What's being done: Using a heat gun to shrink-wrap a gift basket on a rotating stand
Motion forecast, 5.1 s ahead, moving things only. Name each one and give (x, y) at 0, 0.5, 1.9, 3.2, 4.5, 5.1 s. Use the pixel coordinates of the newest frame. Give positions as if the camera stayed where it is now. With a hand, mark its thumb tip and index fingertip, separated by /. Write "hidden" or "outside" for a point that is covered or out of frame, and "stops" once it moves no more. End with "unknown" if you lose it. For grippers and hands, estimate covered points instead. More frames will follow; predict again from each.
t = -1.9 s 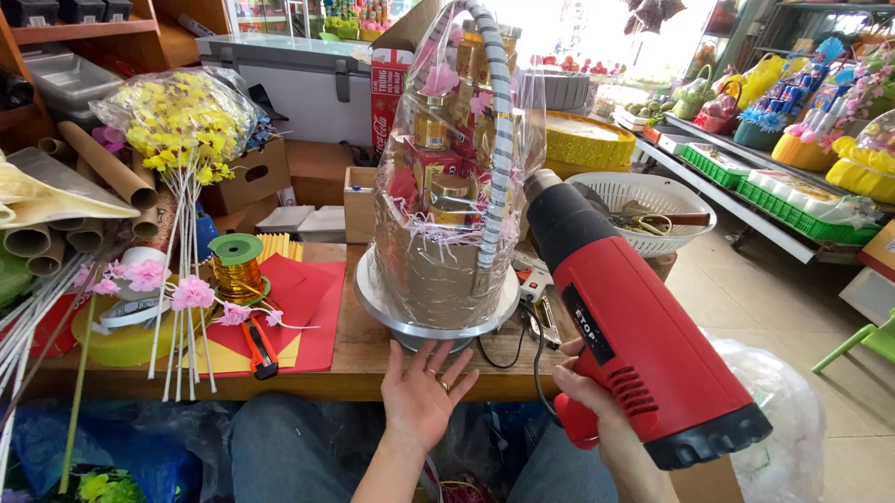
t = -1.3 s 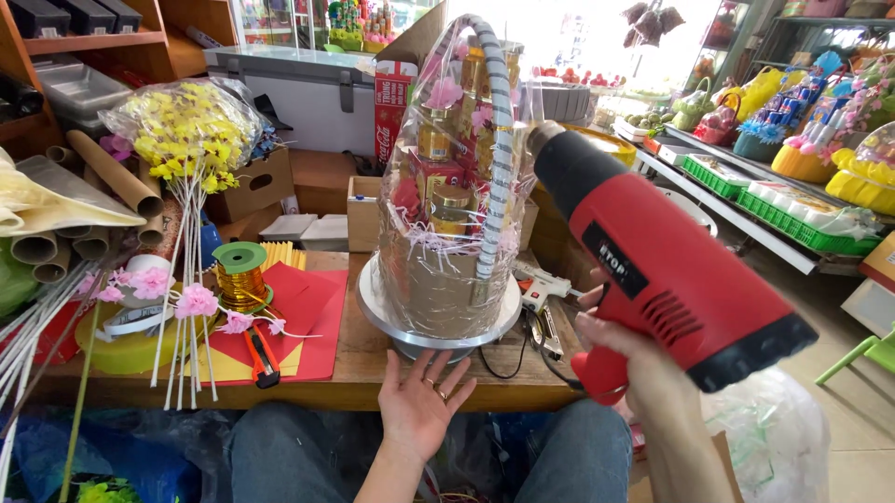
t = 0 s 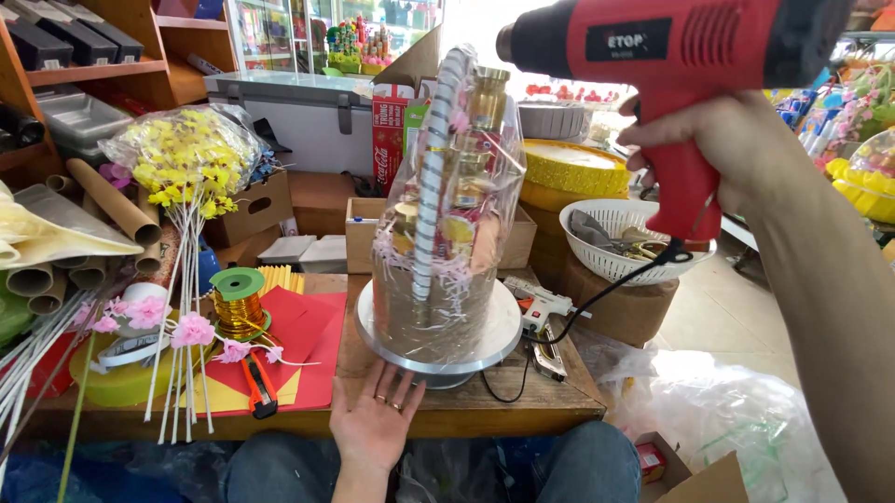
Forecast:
red and black heat gun: (671, 63) (672, 21) (719, 81) (769, 199) (758, 249) (741, 278)
plastic-wrapped gift basket: (447, 226) (444, 224) (450, 214) (458, 209) stops
right hand: (627, 142)/(633, 113) (638, 80)/(643, 61) (673, 138)/(678, 122) (723, 257)/(717, 236) (715, 305)/(708, 290) (705, 324)/(699, 308)

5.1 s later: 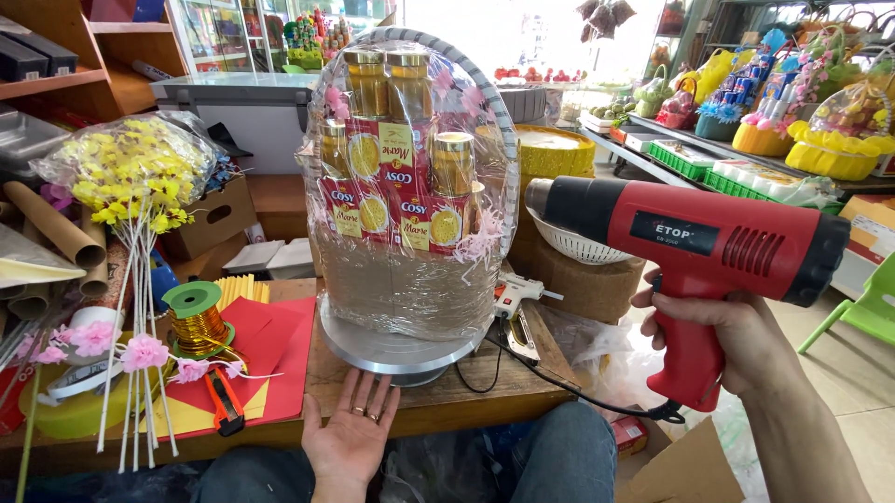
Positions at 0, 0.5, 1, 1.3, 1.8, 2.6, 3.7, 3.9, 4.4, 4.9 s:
red and black heat gun: (688, 251) (682, 229) (670, 280) (652, 304) (637, 303) (647, 264) (628, 161) (616, 137) (586, 44) (561, 22)
left hand: (304, 393)/(356, 371) (305, 393)/(357, 370) (303, 393)/(357, 370) (303, 394)/(357, 370) (303, 394)/(357, 370) (302, 394)/(355, 371) (323, 390)/(368, 378) (342, 385)/(382, 379) (351, 386)/(399, 376) (353, 385)/(402, 375)
right hand: (656, 300)/(652, 284) (646, 284)/(639, 268) (643, 328)/(639, 312) (631, 351)/(621, 332) (616, 346)/(604, 332) (621, 311)/(612, 294) (584, 216)/(589, 206) (568, 195)/(575, 178) (539, 100)/(551, 82) (522, 74)/(530, 61)

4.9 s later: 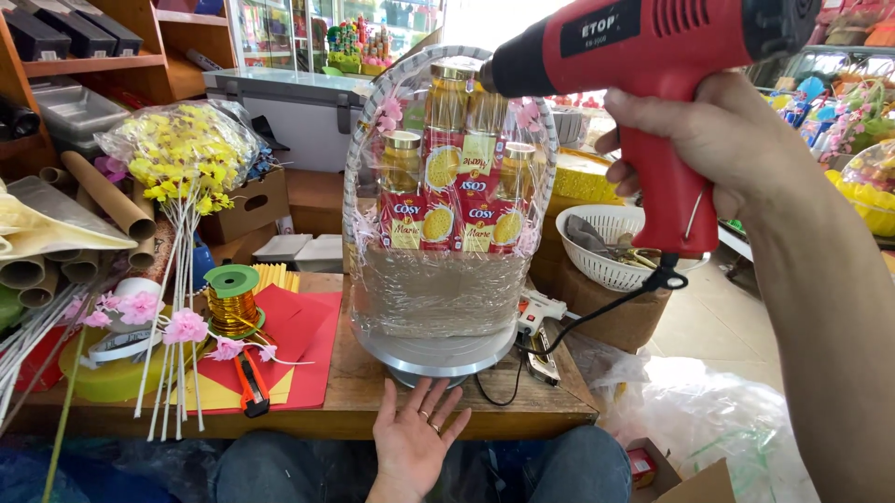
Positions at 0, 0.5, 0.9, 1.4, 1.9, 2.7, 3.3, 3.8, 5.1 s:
red and black heat gun: (646, 59) (654, 82) (650, 113) (645, 157) (637, 188) (637, 253) (630, 287) (651, 278) (652, 259)
right hand: (604, 102)/(608, 91) (610, 132)/(612, 122) (607, 165)/(608, 156) (610, 203)/(610, 194) (605, 233)/(604, 228) (608, 296)/(606, 284) (604, 322)/(605, 317) (624, 303)/(620, 296) (641, 276)/(626, 275)

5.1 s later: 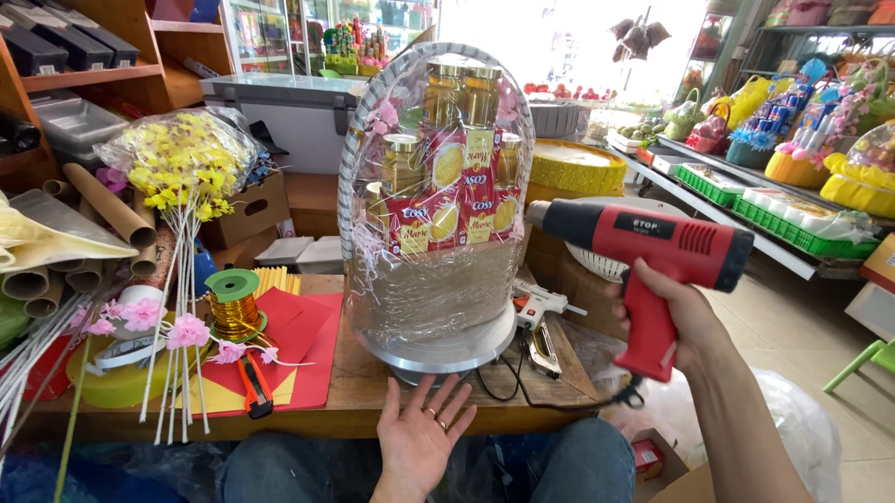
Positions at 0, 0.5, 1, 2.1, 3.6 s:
red and black heat gun: (646, 249) (648, 231) (652, 220) (665, 197) (632, 136)
right hand: (634, 266)/(621, 266) (640, 248)/(621, 249) (643, 240)/(624, 245) (653, 219)/(636, 224) (609, 169)/(600, 171)

